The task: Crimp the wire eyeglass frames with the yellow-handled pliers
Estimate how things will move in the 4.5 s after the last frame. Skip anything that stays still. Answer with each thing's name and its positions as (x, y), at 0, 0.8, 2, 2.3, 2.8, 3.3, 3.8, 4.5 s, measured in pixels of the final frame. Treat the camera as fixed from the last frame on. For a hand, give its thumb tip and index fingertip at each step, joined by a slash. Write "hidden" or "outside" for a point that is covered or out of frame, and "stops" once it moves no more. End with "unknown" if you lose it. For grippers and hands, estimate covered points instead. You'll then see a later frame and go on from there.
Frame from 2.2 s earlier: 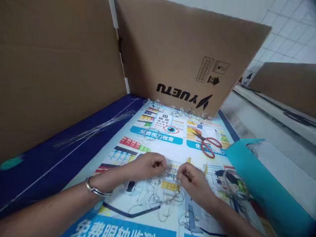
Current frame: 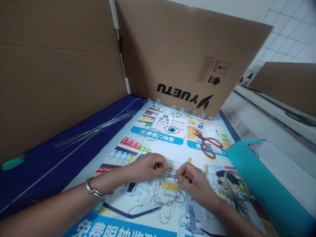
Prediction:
left hand: (160, 170)/(165, 173) (161, 167)/(164, 169) (164, 172)/(168, 173) (157, 177)/(169, 168) (164, 177)/(168, 170) (164, 180)/(168, 174) (164, 183)/(167, 175) (164, 186)/(163, 183)
right hand: (181, 178)/(180, 178) (182, 177)/(176, 172) (177, 181)/(178, 178) (179, 176)/(181, 176) (180, 178)/(180, 178) (178, 180)/(178, 178) (177, 180)/(170, 171) (178, 184)/(166, 179)

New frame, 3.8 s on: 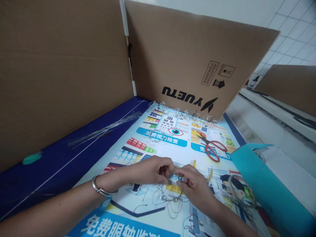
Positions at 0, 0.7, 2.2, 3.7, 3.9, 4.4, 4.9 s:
left hand: (168, 184)/(171, 176) (168, 187)/(167, 184) (167, 199)/(167, 184) (175, 202)/(170, 182) (172, 203)/(168, 183) (162, 198)/(166, 182) (159, 191)/(166, 180)
right hand: (181, 182)/(174, 172) (182, 185)/(171, 180) (183, 190)/(176, 184) (189, 194)/(176, 185) (188, 194)/(176, 184) (188, 191)/(181, 182) (188, 190)/(183, 186)

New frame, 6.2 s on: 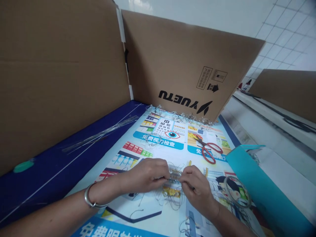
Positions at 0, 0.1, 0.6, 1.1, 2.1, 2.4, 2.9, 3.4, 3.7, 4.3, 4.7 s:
beaded wire loop frame: (172, 185) (172, 184) (174, 182) (174, 181) (177, 180) (176, 180) (175, 179) (172, 178) (172, 178) (174, 178) (176, 175)
left hand: (165, 179)/(167, 181) (165, 177)/(168, 181) (165, 175)/(168, 177) (166, 174)/(167, 177) (163, 174)/(169, 174) (164, 174)/(169, 174) (166, 171)/(171, 169) (168, 162)/(164, 172) (168, 163)/(164, 171) (169, 163)/(166, 171) (165, 184)/(169, 168)
right hand: (186, 180)/(179, 181) (186, 180)/(179, 181) (187, 180)/(184, 184) (186, 185)/(186, 181) (195, 167)/(191, 168) (189, 169)/(188, 172) (190, 166)/(188, 171) (190, 166)/(190, 171) (190, 165)/(189, 171) (191, 165)/(190, 169) (193, 163)/(192, 167)

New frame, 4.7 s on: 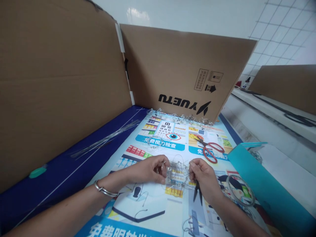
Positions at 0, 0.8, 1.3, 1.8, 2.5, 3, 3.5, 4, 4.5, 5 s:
beaded wire loop frame: (177, 175) (177, 175) (177, 175) (176, 171) (175, 168) (176, 172) (176, 176) (175, 178) (174, 181) (173, 185)
left hand: (166, 184)/(170, 169) (169, 163)/(166, 172) (169, 161)/(166, 171) (168, 158)/(165, 168) (166, 153)/(165, 162) (168, 158)/(166, 168) (169, 162)/(166, 170) (170, 176)/(169, 168) (171, 176)/(169, 171) (171, 180)/(172, 170)
right hand: (193, 163)/(192, 167) (192, 164)/(192, 168) (192, 164)/(192, 168) (189, 168)/(188, 163) (188, 172)/(190, 158) (193, 167)/(193, 159) (189, 169)/(190, 162) (187, 174)/(188, 164) (183, 185)/(183, 169) (183, 184)/(184, 185)

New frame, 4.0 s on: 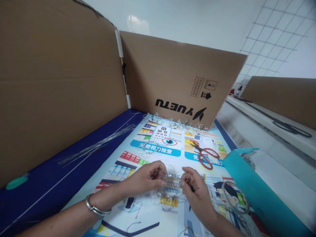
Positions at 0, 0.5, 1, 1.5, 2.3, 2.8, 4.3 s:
beaded wire loop frame: (170, 186) (169, 189) (168, 194) (167, 199) (164, 204) (164, 205) (168, 198)
left hand: (165, 184)/(165, 176) (167, 184)/(165, 179) (167, 189)/(167, 178) (168, 182)/(169, 175) (164, 182)/(164, 186) (164, 183)/(162, 188) (165, 181)/(166, 185)
right hand: (183, 181)/(184, 170) (179, 193)/(179, 177) (179, 192)/(180, 194) (179, 189)/(180, 194) (174, 196)/(174, 203) (176, 194)/(175, 196) (182, 184)/(181, 188)

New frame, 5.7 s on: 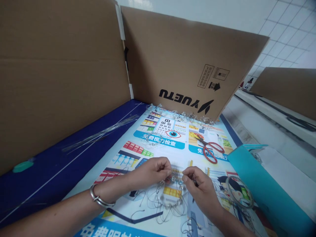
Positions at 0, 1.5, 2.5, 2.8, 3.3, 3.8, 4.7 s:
yellow-handled pliers: (197, 181) (197, 181) (197, 181) (197, 181) (196, 182) (198, 178) (199, 174)
left hand: (171, 173)/(169, 175) (170, 175)/(175, 176) (164, 174)/(166, 177) stops
right hand: (185, 177)/(184, 177) (184, 178)/(183, 178) (184, 178)/(182, 180) (192, 181)/(197, 178) (197, 182)/(192, 179) (204, 180)/(195, 174) (203, 174)/(195, 171)

